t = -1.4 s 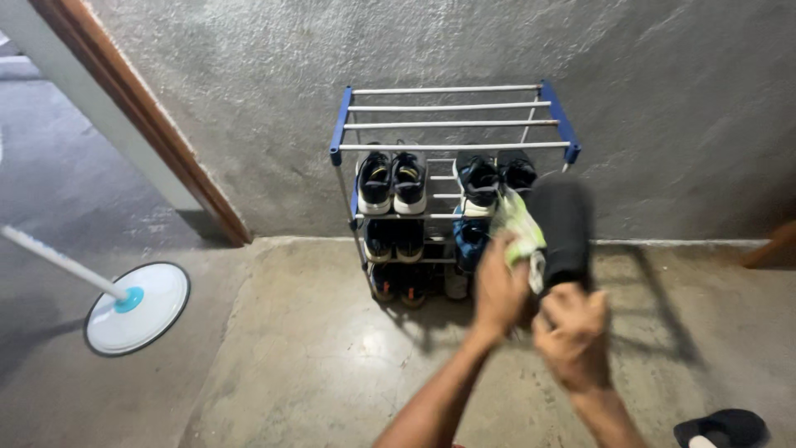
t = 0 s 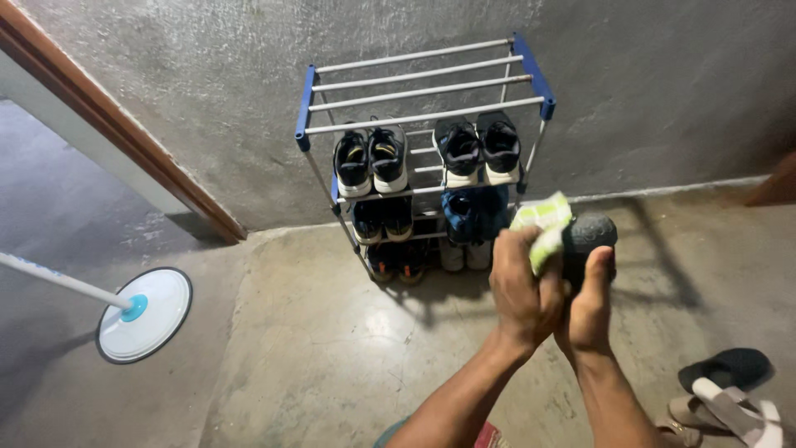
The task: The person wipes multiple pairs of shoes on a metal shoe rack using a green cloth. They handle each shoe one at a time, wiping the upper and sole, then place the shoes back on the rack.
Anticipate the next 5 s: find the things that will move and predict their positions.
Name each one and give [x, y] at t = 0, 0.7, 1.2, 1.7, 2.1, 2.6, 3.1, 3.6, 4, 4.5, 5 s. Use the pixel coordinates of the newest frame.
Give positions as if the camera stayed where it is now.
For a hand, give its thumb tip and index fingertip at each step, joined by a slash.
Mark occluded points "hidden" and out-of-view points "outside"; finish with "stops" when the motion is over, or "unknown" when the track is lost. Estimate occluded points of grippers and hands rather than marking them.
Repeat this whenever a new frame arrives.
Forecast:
black slip-on shoe: [587, 251] [536, 231] [553, 262] [595, 264] [629, 278] [608, 223] [557, 207] [562, 176] [551, 204] [637, 218] [632, 237]
green and white cloth: [544, 228] [508, 232] [527, 188] [586, 185] [631, 200] [652, 258] [615, 250] [507, 207] [526, 171] [518, 233] [555, 229]
left hand: [548, 257]/[537, 239] [529, 244]/[512, 227] [535, 222]/[526, 189] [586, 233]/[577, 187] [612, 233]/[626, 197] [654, 289]/[700, 274] [580, 281]/[630, 266] [513, 264]/[508, 227] [522, 224]/[519, 159] [527, 246]/[549, 236] [567, 252]/[560, 227]
right hand: [608, 249]/[566, 224] [586, 277]/[521, 261] [626, 276]/[529, 286] [533, 305]/[540, 297] [546, 310]/[545, 290] [552, 293]/[581, 254] [531, 283]/[548, 241] [565, 228]/[549, 202] [535, 238]/[526, 219] [613, 245]/[587, 224] [703, 267]/[623, 218]

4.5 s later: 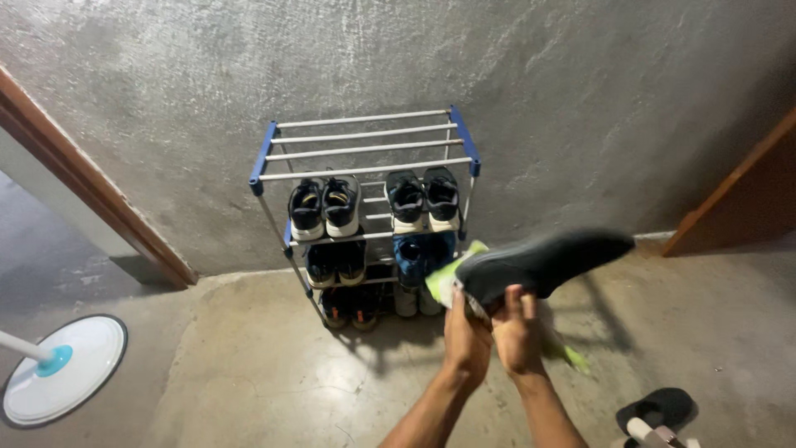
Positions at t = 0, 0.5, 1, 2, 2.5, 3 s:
black slip-on shoe: [544, 264] [532, 279] [542, 292] [555, 268] [530, 272] [532, 260]
green and white cloth: [451, 276] [479, 273] [491, 281] [511, 270] [492, 293] [436, 245]
left hand: [458, 289]/[479, 280] [488, 294]/[485, 272] [490, 307]/[487, 267] [526, 284]/[520, 262] [509, 319]/[518, 310] [447, 270]/[455, 262]
right hand: [523, 287]/[506, 268] [583, 305]/[528, 263] [563, 298]/[533, 268] [596, 330]/[545, 283] [568, 316]/[513, 309] [467, 289]/[473, 286]

